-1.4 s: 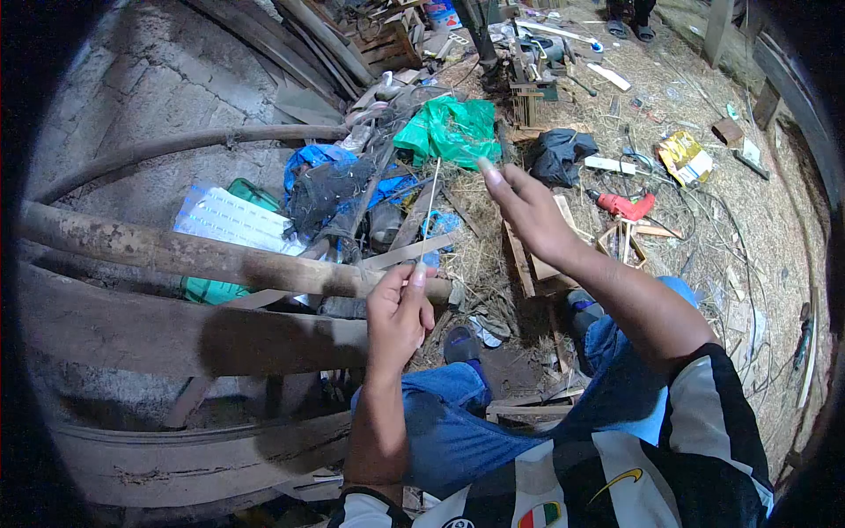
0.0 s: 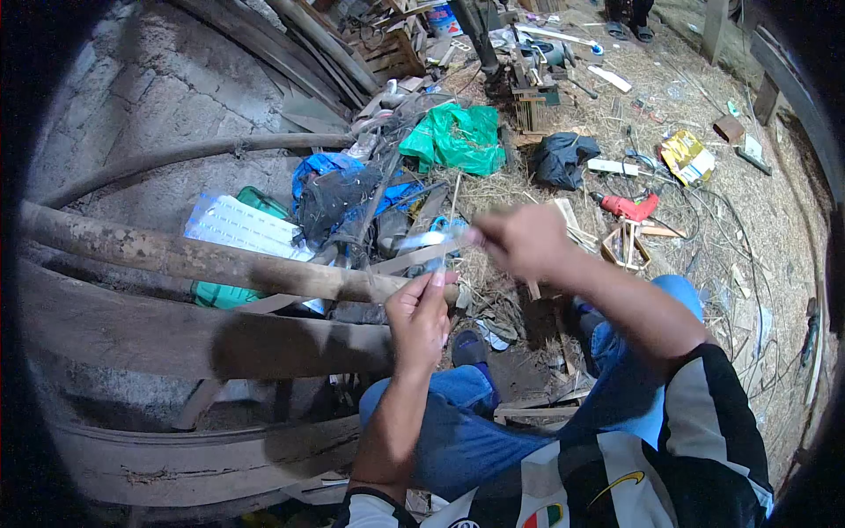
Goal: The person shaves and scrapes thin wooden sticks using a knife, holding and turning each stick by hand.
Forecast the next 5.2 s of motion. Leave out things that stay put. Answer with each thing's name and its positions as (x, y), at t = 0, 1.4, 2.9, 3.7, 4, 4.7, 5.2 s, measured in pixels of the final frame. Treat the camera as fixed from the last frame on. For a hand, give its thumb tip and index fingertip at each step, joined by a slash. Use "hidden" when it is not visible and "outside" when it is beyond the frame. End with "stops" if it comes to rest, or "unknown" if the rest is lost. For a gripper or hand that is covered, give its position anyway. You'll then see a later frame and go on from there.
knife with black handle: (452, 238) (444, 230) (446, 233) (447, 240) (455, 229) (457, 224) (485, 173)
right hand: (475, 239)/(484, 229) (471, 233)/(487, 230) (472, 247)/(482, 236) (470, 243)/(488, 242) (480, 236)/(492, 231) (473, 227)/(486, 227) (499, 184)/(513, 193)

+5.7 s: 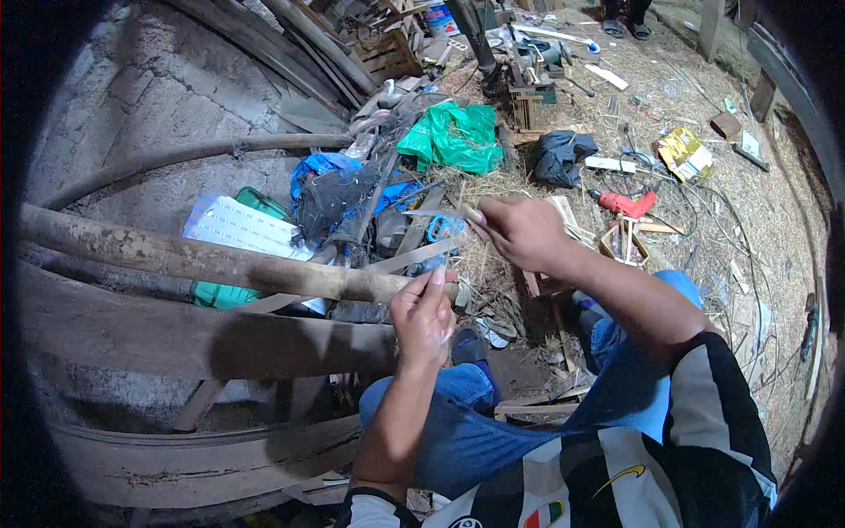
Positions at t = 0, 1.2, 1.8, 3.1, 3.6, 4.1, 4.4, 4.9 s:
knife with black handle: (452, 214) (450, 228) (464, 207) (456, 212) (463, 211) (488, 194) (435, 248) (430, 271)
thin wooden stick: (453, 231) (462, 228) (464, 231) (395, 250) (405, 267) (445, 280) (428, 226) (438, 225)
left hand: (437, 272)/(451, 274) (437, 275)/(457, 278) (439, 278)/(459, 282) (426, 260)/(430, 264) (359, 273)/(395, 264) (437, 287)/(453, 290) (425, 273)/(435, 265) (437, 280)/(442, 268)
right hand: (478, 235)/(485, 227) (475, 218)/(485, 219) (478, 215)/(494, 222) (458, 247)/(471, 255) (460, 253)/(471, 256) (472, 212)/(480, 198) (467, 250)/(479, 240) (462, 275)/(470, 260)

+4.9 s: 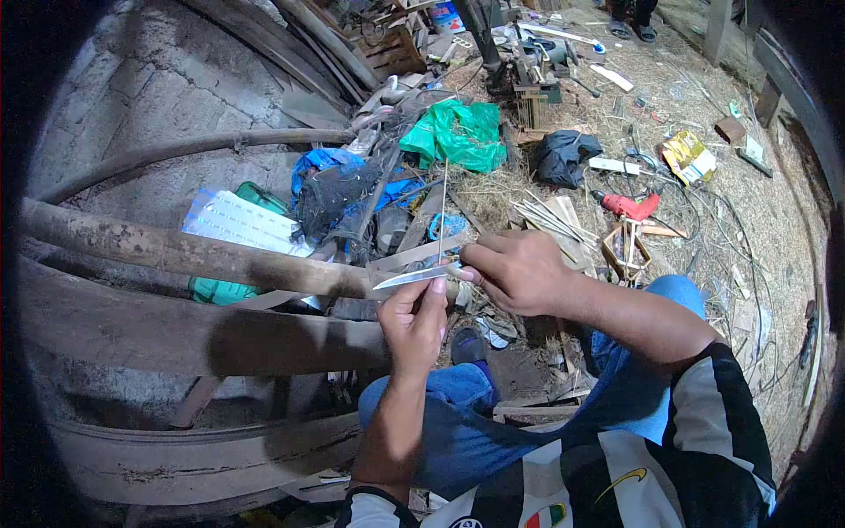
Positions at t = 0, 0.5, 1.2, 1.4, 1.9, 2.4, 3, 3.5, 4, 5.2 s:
knife with black handle: (433, 272) (461, 220) (465, 211) (458, 217) (444, 250) (447, 243) (478, 183) (469, 201) (476, 198) (451, 240)
thin wooden stick: (442, 224) (446, 240) (457, 245) (451, 238) (445, 238) (443, 250) (456, 258) (457, 256) (461, 255) (447, 256)
right hand: (466, 277)/(475, 261) (485, 222)/(494, 217) (482, 219)/(491, 215) (482, 222)/(492, 218) (476, 252)/(484, 241) (479, 243)/(488, 236) (490, 200)/(502, 200) (484, 215)/(498, 218) (488, 202)/(498, 208) (478, 241)/(489, 231)

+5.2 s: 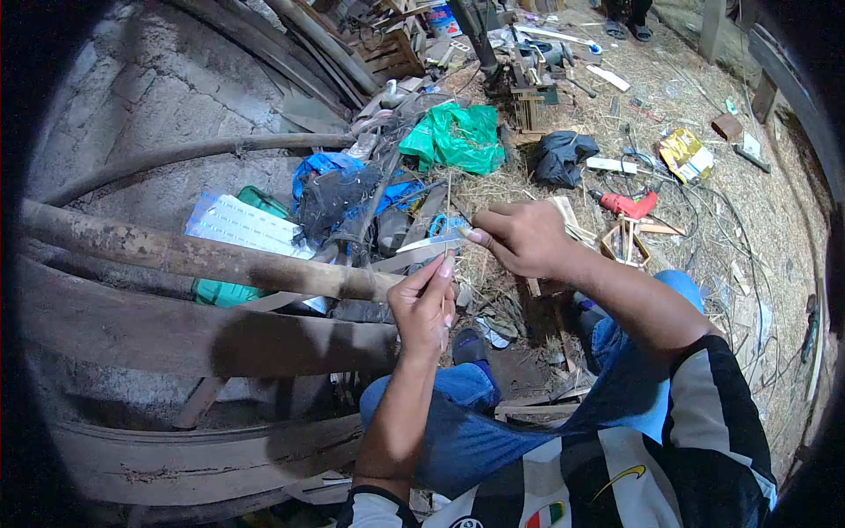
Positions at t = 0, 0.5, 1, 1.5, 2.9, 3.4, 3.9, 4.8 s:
knife with black handle: (449, 238) (488, 174) (458, 226) (478, 179) (479, 183) (465, 211) (478, 197) (453, 251)
thin wooden stick: (445, 253) (444, 251) (459, 258) (469, 256) (448, 268) (448, 276) (455, 286) (455, 293)
left hand: (446, 267)/(449, 252) (448, 267)/(448, 256) (461, 273)/(462, 262) (467, 275)/(469, 262) (448, 269)/(459, 257) (450, 268)/(456, 256) (460, 272)/(462, 261) (460, 270)/(464, 260)
right hand: (475, 238)/(486, 229) (496, 184)/(503, 200) (475, 232)/(488, 228) (492, 192)/(503, 199) (491, 196)/(504, 207) (494, 216)/(502, 210) (493, 205)/(509, 204) (478, 254)/(487, 247)

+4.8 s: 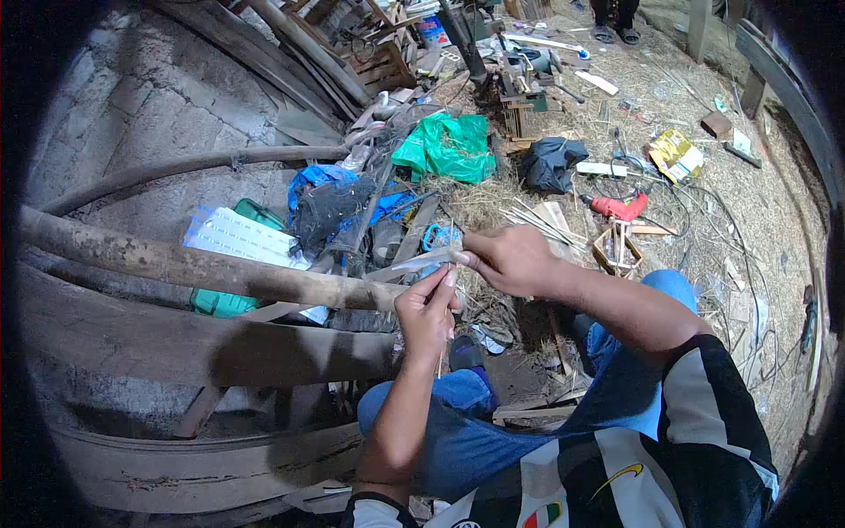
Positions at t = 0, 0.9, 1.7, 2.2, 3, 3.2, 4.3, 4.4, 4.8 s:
knife with black handle: (442, 257) (457, 227) (443, 252) (446, 254) (467, 215) (448, 249) (469, 218) (464, 212) (441, 272)
right hand: (466, 260)/(476, 252) (474, 231)/(487, 228) (466, 254)/(478, 247) (470, 258)/(480, 251) (479, 220)/(493, 220) (469, 249)/(485, 244) (470, 224)/(489, 238) (473, 223)/(489, 226) (464, 272)/(478, 263)

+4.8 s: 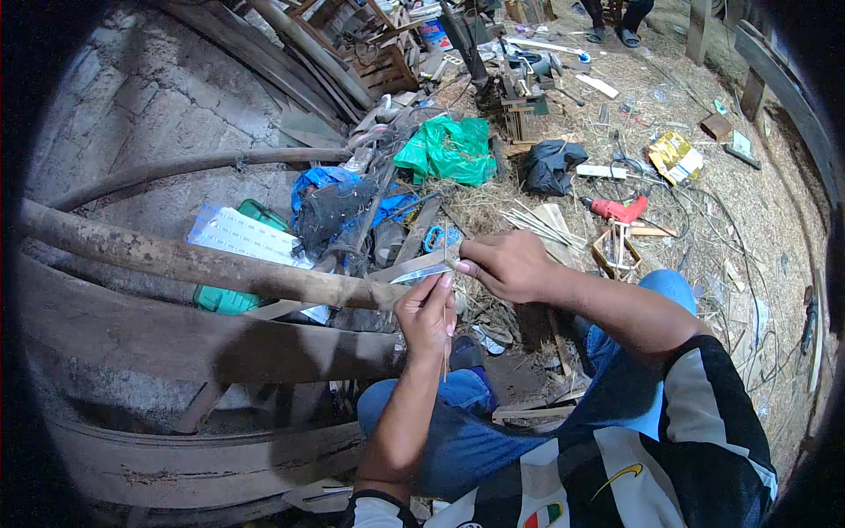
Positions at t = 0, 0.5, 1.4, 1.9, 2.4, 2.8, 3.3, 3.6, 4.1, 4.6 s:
knife with black handle: (440, 268) (449, 249) (521, 145) (647, 166) (632, 215) (620, 226) (599, 225) (563, 237) (549, 249) (503, 183)
thin wooden stick: (445, 304) (445, 303) (499, 242) (623, 231) (625, 240) (616, 235) hidden hidden hidden hidden
thin wooden stick: hidden hidden hidden hidden (541, 243) (541, 243) (541, 243) (539, 242) (531, 246) (456, 196)
left hand: (446, 278)/(446, 266) (447, 277)/(448, 265) (497, 254)/(500, 258) (621, 247)/(618, 248) (624, 270)/(623, 273) (609, 281)/(607, 287) (590, 270)/(588, 278) (558, 260)/(559, 265) (536, 269)/(539, 271) (472, 203)/(480, 207)
right hand: (462, 268)/(476, 260) (470, 250)/(482, 244) (503, 180)/(517, 194) (633, 181)/(630, 186) (630, 218)/(632, 223) (620, 232)/(624, 235) (594, 225)/(599, 225) (567, 246)/(569, 241) (566, 259)/(567, 251) (503, 219)/(507, 219)

